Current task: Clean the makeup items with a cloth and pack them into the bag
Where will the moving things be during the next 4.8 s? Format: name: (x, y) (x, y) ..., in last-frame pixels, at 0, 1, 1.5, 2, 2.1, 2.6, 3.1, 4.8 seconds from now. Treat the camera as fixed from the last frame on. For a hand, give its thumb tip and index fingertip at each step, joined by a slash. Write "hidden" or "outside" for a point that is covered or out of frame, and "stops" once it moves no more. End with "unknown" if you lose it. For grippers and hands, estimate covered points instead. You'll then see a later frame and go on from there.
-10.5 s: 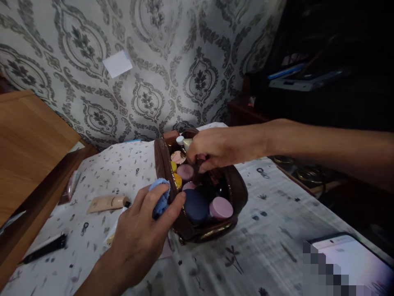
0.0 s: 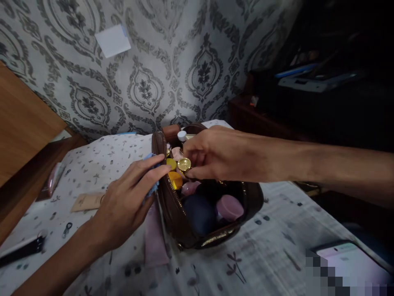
blue cloth: (152, 177) (152, 177) (129, 210) (124, 260) (108, 236) (117, 235) (108, 266) (72, 295)
left hand: (146, 188)/(170, 169) (147, 187)/(169, 172) (127, 209)/(149, 186) (116, 278)/(134, 253) (109, 259)/(123, 235) (115, 239)/(118, 232) (112, 267)/(119, 256) (96, 274)/(110, 259)

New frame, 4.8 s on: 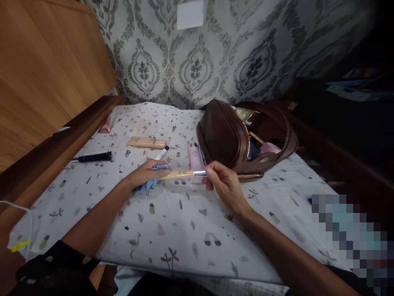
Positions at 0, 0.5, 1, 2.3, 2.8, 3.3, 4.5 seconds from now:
blue cloth: (150, 181) (151, 160) (173, 181) (161, 176) (151, 165) (122, 137) (111, 142)
shiny silver tube: (108, 123) (108, 123) (108, 123) (108, 123) (108, 123) (108, 123) (123, 123)
slim beige tube with silver cap: (182, 173) (184, 167) (195, 171) (192, 171) (173, 172) (180, 168) (182, 165)
left hand: (172, 171)/(168, 173) (163, 153)/(164, 149) (166, 177)/(180, 171) (169, 176)/(168, 177) (158, 154)/(160, 154) (118, 136)/(125, 131) (119, 135)/(116, 129)
right hand: (205, 167)/(205, 176) (199, 171)/(201, 171) (201, 171)/(202, 178) (201, 170)/(200, 175) (187, 188)/(188, 191) (186, 182)/(193, 184) (188, 186)/(185, 181)

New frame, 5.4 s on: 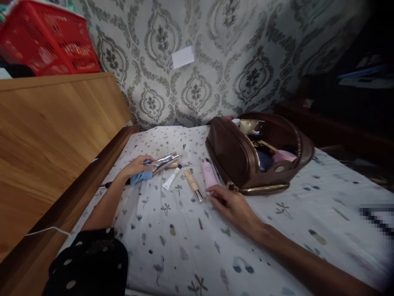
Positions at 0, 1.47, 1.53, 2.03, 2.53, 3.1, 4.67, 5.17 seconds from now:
blue cloth: (142, 175) (188, 202) (186, 202) (190, 207) (193, 199) (195, 220) hidden (182, 195)
shiny silver tube: (164, 162) (208, 192) (208, 189) (215, 181) (227, 229) (227, 236) (216, 217) (210, 208)
left hand: (156, 168)/(155, 164) (190, 200)/(194, 183) (188, 199)/(192, 182) (195, 191)/(193, 194) (188, 188)/(194, 171) (201, 196)/(199, 201) unknown
right hand: (209, 196)/(207, 195) (212, 194)/(210, 188) (215, 193)/(211, 185) (224, 189)/(213, 186) (210, 197)/(205, 208) (199, 225)/(200, 223) (205, 217)/(202, 213) (214, 200)/(208, 215)

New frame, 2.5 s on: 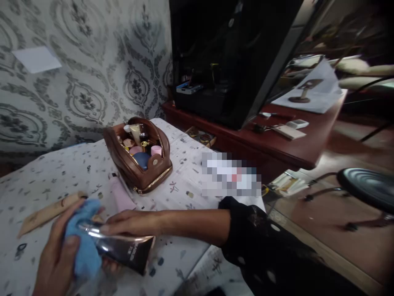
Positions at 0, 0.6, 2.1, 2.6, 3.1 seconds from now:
blue cloth: (86, 240) (92, 266) hidden (61, 252) (60, 254)
shiny silver tube: (122, 247) (126, 253) (103, 250) (95, 247) (93, 249)
left hand: (74, 232)/(80, 203) (91, 231)/(101, 232) unknown
right hand: (93, 231)/(103, 240) (94, 271)/(106, 258) (90, 261)/(100, 249) (92, 233)/(103, 247) (90, 237)/(92, 260)

